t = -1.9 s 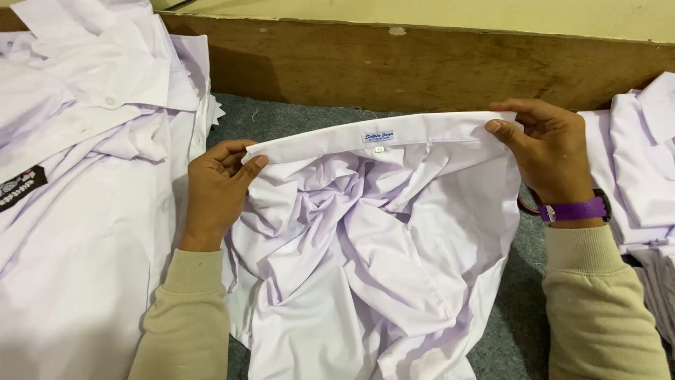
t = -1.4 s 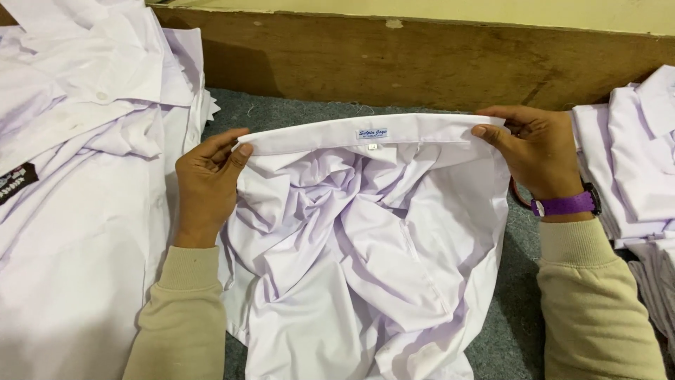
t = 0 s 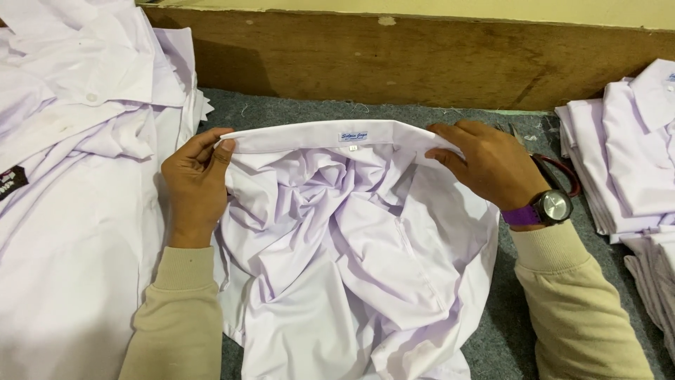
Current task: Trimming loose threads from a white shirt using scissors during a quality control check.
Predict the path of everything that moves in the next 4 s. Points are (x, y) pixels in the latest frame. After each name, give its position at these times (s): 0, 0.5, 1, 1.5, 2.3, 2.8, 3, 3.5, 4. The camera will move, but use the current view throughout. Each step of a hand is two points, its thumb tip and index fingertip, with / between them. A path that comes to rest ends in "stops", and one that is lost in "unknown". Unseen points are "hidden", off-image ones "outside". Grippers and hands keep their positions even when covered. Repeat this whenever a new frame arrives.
left hand: (229, 139)/(230, 130) (229, 139)/(229, 132) (231, 142)/(231, 133) (250, 150)/(251, 145) (251, 152)/(247, 149) (246, 146)/(243, 143) (248, 146)/(245, 145) (325, 180)/(322, 171) (325, 173)/(325, 174)
right hand: (431, 151)/(432, 128) (439, 143)/(431, 137) (446, 149)/(440, 150) (437, 149)/(439, 156) (461, 146)/(454, 144) (464, 145)/(454, 138) (465, 144)/(455, 137) (405, 187)/(394, 157) (381, 175)/(375, 171)

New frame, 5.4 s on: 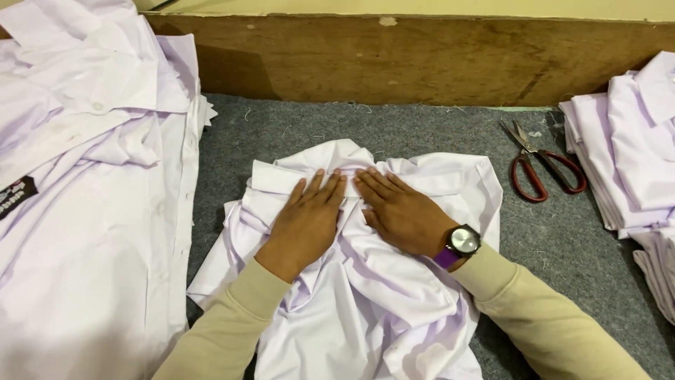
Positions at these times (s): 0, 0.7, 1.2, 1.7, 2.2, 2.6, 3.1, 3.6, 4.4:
white shirt with chest badge: (353, 262) (355, 266) (354, 263) (358, 262) (360, 263) (360, 243) (353, 254) stops
left hand: (338, 210)/(344, 179) (350, 210)/(332, 169) (316, 200)/(282, 174) (274, 198)/(263, 155) (267, 174)/(272, 163) (260, 116)/(244, 106) (331, 167)/(323, 154) (342, 174)/(339, 175) (287, 159)/(258, 140)
right hand: (362, 213)/(355, 183) (403, 199)/(398, 173) (385, 213)/(381, 190) (449, 200)/(436, 179) (467, 171)/(457, 159) (465, 130)/(493, 103) (403, 160)/(405, 139) (383, 184)/(396, 169) (406, 167)/(417, 160)

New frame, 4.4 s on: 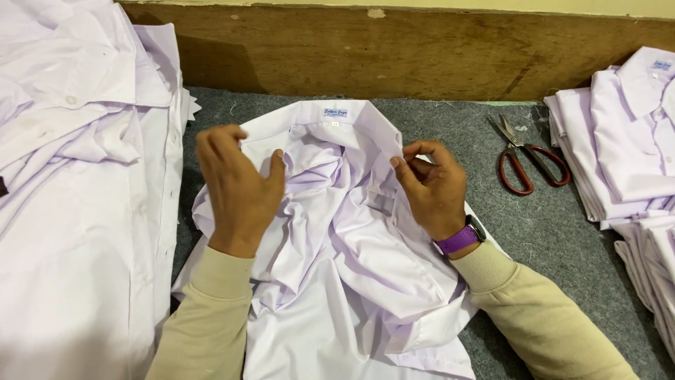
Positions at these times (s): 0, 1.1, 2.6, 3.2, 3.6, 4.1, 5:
red-handled scissors: (522, 152) (517, 147) (501, 151) (519, 161) (519, 161) (519, 161) (503, 152)
left hand: (275, 154)/(245, 135) (339, 187)/(344, 160) (255, 164)/(254, 146) (222, 161)/(224, 141) (222, 160)/(225, 141) (257, 145)/(248, 115) (337, 220)/(332, 137)
right hand: (396, 161)/(406, 154) (503, 156)/(522, 144) (446, 154)/(449, 139) (396, 181)/(390, 156) (411, 177)/(410, 165) (461, 154)/(436, 141) (495, 162)/(520, 150)

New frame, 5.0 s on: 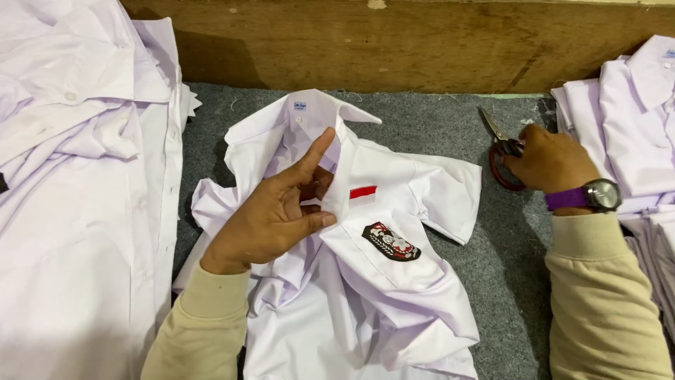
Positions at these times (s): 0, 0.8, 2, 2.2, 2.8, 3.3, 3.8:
red-handled scissors: (508, 148) (512, 106) (387, 214) (380, 215) (376, 215) (387, 218) (391, 221)
left hand: (336, 218)/(330, 133) (345, 216)/(341, 157) (324, 169)/(323, 174) (313, 170)/(322, 181) (327, 176)/(328, 191) (320, 174)/(326, 188) (324, 175)/(331, 183)
right hand: (500, 157)/(526, 145) (510, 128)/(502, 112) (378, 243)/(374, 209) (374, 246)/(369, 212) (379, 244)/(373, 210) (395, 254)/(393, 210) (398, 259)/(394, 217)

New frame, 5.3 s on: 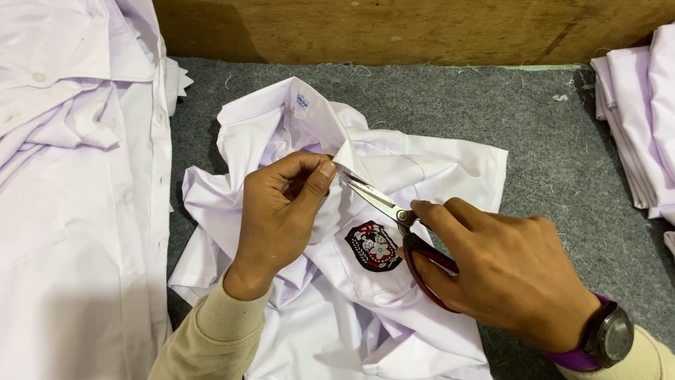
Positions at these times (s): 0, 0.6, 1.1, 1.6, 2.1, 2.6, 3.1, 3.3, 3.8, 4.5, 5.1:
red-handled scissors: (411, 228) (404, 219) (400, 217) (399, 215) (400, 214) (400, 215) (401, 216) (401, 217) (416, 229) (421, 231) (418, 234)
left hand: (331, 167)/(337, 177) (322, 162)/(330, 173) (324, 166)/(332, 180) (331, 176)/(333, 187) (332, 172)/(340, 183) (328, 171)/(333, 186) (329, 171)/(337, 184) (330, 171)/(333, 186) (334, 174)/(342, 179) (339, 182)/(346, 172) (338, 187)/(346, 183)
right hand: (411, 250)/(424, 207) (405, 246)/(396, 203) (407, 233)/(392, 198) (406, 231)/(392, 199) (407, 230)/(395, 197) (403, 234)/(393, 198) (401, 237)/(394, 200) (409, 232)/(394, 200) (434, 246)/(388, 237) (441, 238)/(395, 244) (440, 247)/(390, 247)

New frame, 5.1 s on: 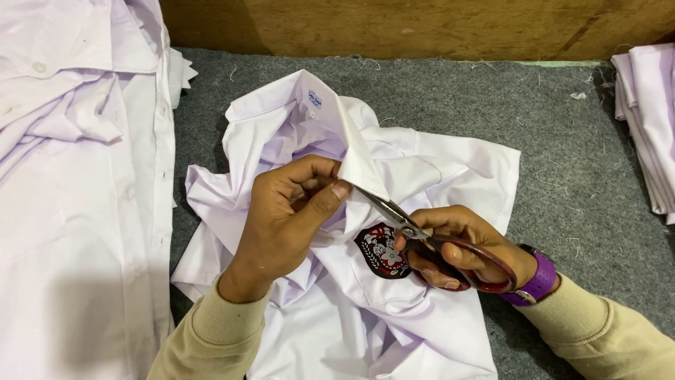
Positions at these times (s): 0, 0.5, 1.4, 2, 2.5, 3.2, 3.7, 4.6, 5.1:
red-handled scissors: (427, 239) (428, 240) (427, 243) (428, 242) (426, 242) (432, 220) (434, 209) stops
left hand: (345, 189)/(353, 184) (348, 190)/(353, 191) (351, 198)/(355, 193) (358, 198)/(358, 196) (355, 193)/(359, 188) (361, 201)/(364, 179) (356, 194)/(358, 183) (370, 204)/(368, 187) (370, 205)/(370, 188)
right hand: (450, 254)/(397, 250) (455, 255)/(400, 255) (455, 250)/(406, 268) (456, 248)/(404, 267) (452, 254)/(402, 266) (429, 241)/(426, 200) (421, 222)/(430, 181) stops

